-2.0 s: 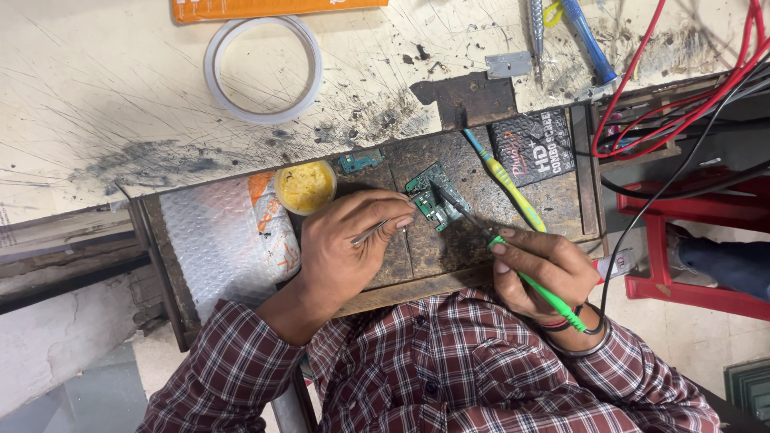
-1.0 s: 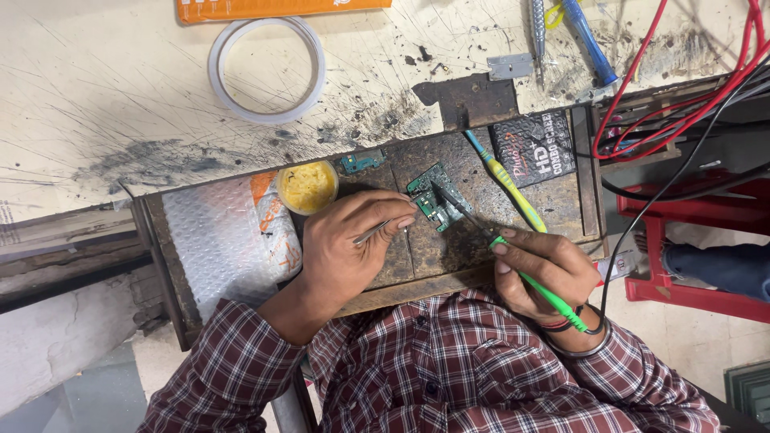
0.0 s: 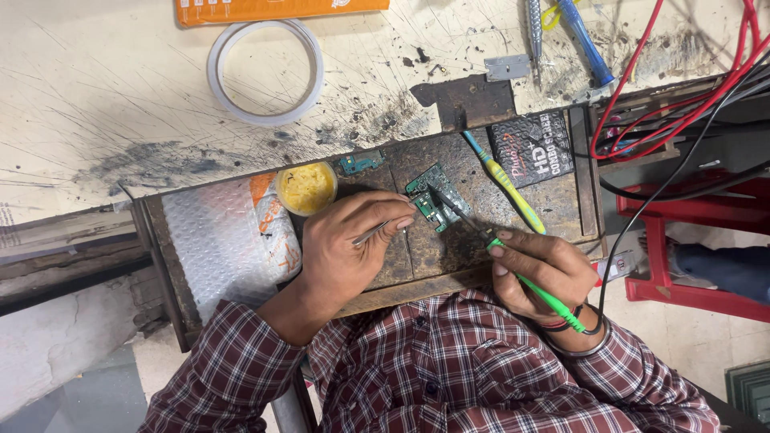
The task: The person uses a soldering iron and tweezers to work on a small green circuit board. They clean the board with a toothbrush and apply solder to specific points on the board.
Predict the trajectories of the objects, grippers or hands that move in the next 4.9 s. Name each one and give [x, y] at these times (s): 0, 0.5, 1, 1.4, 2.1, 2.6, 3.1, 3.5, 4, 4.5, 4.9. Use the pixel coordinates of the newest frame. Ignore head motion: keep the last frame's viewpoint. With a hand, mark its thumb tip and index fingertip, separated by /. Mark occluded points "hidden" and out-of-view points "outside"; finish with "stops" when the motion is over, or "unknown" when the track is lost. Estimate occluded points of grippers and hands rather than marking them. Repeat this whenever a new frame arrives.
green soldering iron: [496, 245] [496, 246] [497, 243] [495, 243] [491, 232] [485, 217] [486, 212] [486, 205] [487, 211] [489, 215] [494, 214]
metal tweezers: [380, 227] [381, 228] [381, 226] [380, 226] [378, 212] [376, 196] [376, 194] [379, 186] [380, 188] [384, 189] [388, 188]
left hand: [411, 219]/[408, 211] [411, 221]/[410, 212] [412, 220]/[409, 212] [412, 219]/[409, 211] [403, 208]/[405, 200] [402, 192]/[401, 185] [403, 190]/[403, 182] [403, 183]/[404, 178] [405, 185]/[406, 180] [409, 188]/[409, 181] [412, 189]/[412, 181]
right hand: [495, 257]/[498, 249] [494, 258]/[499, 250] [496, 255]/[501, 247] [494, 255]/[499, 248] [496, 242]/[495, 234] [492, 227]/[490, 220] [492, 218]/[491, 220] [490, 211]/[490, 207] [493, 221]/[492, 213] [497, 225]/[494, 216] [499, 224]/[498, 215]

